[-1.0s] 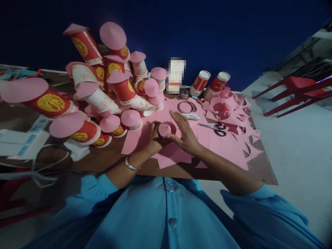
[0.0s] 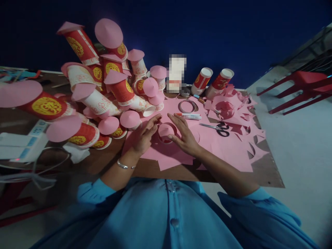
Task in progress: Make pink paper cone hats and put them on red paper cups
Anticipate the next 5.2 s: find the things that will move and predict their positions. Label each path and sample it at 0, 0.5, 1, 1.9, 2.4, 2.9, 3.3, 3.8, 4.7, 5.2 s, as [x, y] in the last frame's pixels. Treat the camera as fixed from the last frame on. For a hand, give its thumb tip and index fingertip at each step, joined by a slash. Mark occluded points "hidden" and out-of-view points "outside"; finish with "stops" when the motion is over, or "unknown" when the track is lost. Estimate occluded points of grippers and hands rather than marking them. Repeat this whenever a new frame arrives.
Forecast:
left hand: [157, 125]/[161, 116] [160, 124]/[164, 117] [159, 123]/[163, 118] [161, 128]/[165, 115] [165, 133]/[168, 119] [166, 135]/[169, 119] [165, 134]/[169, 119] [163, 131]/[167, 120] [164, 131]/[163, 118] [163, 131]/[167, 120]

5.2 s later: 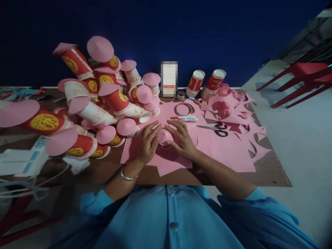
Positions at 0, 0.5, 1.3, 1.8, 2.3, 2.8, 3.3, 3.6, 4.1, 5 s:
red paper cup with pink cone hat: [164, 138] [164, 138] [164, 138] [164, 138] [162, 137] [166, 126] [158, 120] [148, 131] [139, 135] [124, 122]
left hand: [159, 137]/[162, 125] [155, 134]/[159, 122] [154, 134]/[159, 125] [150, 141]/[158, 128] [151, 140]/[157, 128] [152, 137]/[154, 130] [165, 154]/[169, 154] [170, 165]/[175, 167] [174, 170]/[177, 172] [175, 168]/[173, 169]
right hand: [166, 142]/[163, 126] [166, 144]/[163, 126] [168, 141]/[165, 124] [169, 141]/[166, 128] [167, 146]/[162, 130] [166, 135]/[166, 120] [157, 130]/[160, 117] [150, 140]/[151, 126] [141, 145]/[140, 125] [126, 132]/[129, 114]

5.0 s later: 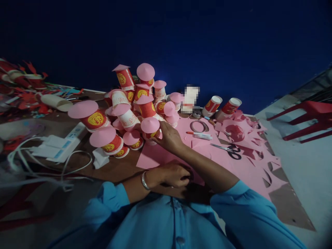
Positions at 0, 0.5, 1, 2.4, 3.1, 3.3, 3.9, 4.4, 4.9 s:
red paper cup with pink cone hat: [150, 129] [148, 129] [146, 130] stops
white glue tube: [204, 136] [204, 136] [204, 136] [204, 136] [204, 136] [204, 136] [203, 136] [203, 138] [213, 133]
black-handled scissors: [228, 149] [228, 149] [228, 149] [228, 149] [228, 149] [228, 149] [228, 149] [228, 149] [219, 147]
pink paper sheet with curved cutouts: [239, 171] [239, 171] [239, 171] [239, 171] [239, 171] [239, 171] [239, 171] [239, 171] [226, 169]
left hand: [187, 181]/[185, 182] [186, 182]/[185, 183] [186, 182]/[187, 182] [185, 183]/[184, 183] [190, 179]/[191, 180] [189, 168]/[191, 170] [181, 156]/[184, 155] [189, 147]/[191, 141] [190, 144]/[190, 145]
right hand: [149, 138]/[154, 122] [147, 139]/[152, 123] [144, 138]/[151, 124] [141, 137]/[149, 124] [177, 130]/[176, 125] [201, 134]/[199, 131] [205, 144]/[203, 143] [210, 144]/[207, 140] [215, 136]/[212, 133]

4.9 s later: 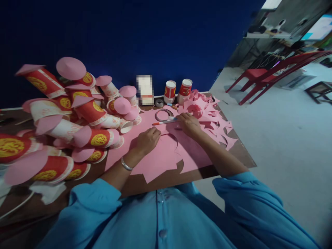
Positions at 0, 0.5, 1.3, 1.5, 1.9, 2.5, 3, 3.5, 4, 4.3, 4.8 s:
black-handled scissors: [187, 129] [176, 130] [188, 127] [175, 136] [166, 141] [173, 126] [169, 133] stops
pink paper sheet with curved cutouts: [189, 148] [184, 149] [177, 143] [168, 145] [163, 149] [164, 146] [161, 148] [160, 149] [161, 147] stops
left hand: [157, 136]/[158, 137] [153, 136]/[154, 137] [146, 120]/[147, 121] [133, 129]/[135, 128] [144, 145]/[143, 137] [153, 158]/[154, 149] [151, 156]/[148, 151] [149, 152]/[149, 151] [144, 148]/[147, 148] [143, 147]/[146, 147] [146, 144]/[147, 143]
right hand: [178, 121]/[176, 119] [178, 129]/[174, 124] [195, 127]/[189, 124] [182, 134]/[176, 133] [171, 141]/[169, 141] [177, 127]/[174, 125] [166, 145]/[165, 139] [168, 145]/[167, 141] [173, 134]/[171, 132] [176, 128]/[175, 127] [170, 117]/[169, 117]

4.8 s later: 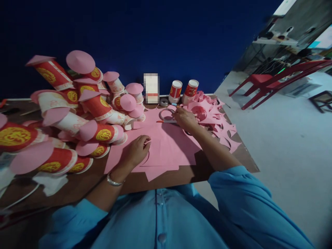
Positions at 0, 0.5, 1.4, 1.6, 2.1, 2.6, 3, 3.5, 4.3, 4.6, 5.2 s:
thin tape ring: [167, 115] [164, 128] [157, 156] stops
left hand: [149, 142]/[150, 141] [147, 142]/[148, 140] [146, 142]/[148, 141] [146, 142]/[148, 141] [157, 155]/[160, 145] [156, 163]/[162, 148] [150, 150]/[153, 139] [147, 159]/[149, 150] [152, 160]/[156, 154] [152, 159]/[157, 154] [147, 155]/[151, 152]

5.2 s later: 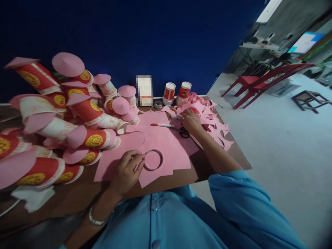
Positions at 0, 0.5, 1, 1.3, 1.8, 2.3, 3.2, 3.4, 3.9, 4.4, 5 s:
white marker pen: [163, 125] [165, 124] [162, 144] [175, 130] [186, 126] [186, 135] [168, 138] [151, 140] [137, 148] [139, 147] [149, 142]
red pen cap: [154, 124] [155, 123] [149, 147] [151, 145] [159, 131] [154, 122] stops
left hand: [142, 159]/[146, 155] [142, 153]/[145, 148] [150, 149]/[151, 145] [151, 147]/[151, 146] [159, 131]/[163, 127] [154, 165]/[154, 153] [172, 187]/[166, 158] stops
right hand: [180, 118]/[179, 117] [172, 125]/[172, 124] [169, 143]/[167, 142] [186, 126]/[186, 128] [194, 126]/[195, 125] [195, 129]/[194, 130] [176, 129]/[177, 130] [156, 129]/[158, 133] [132, 139]/[141, 142] [132, 142]/[141, 143] [148, 133]/[153, 137]

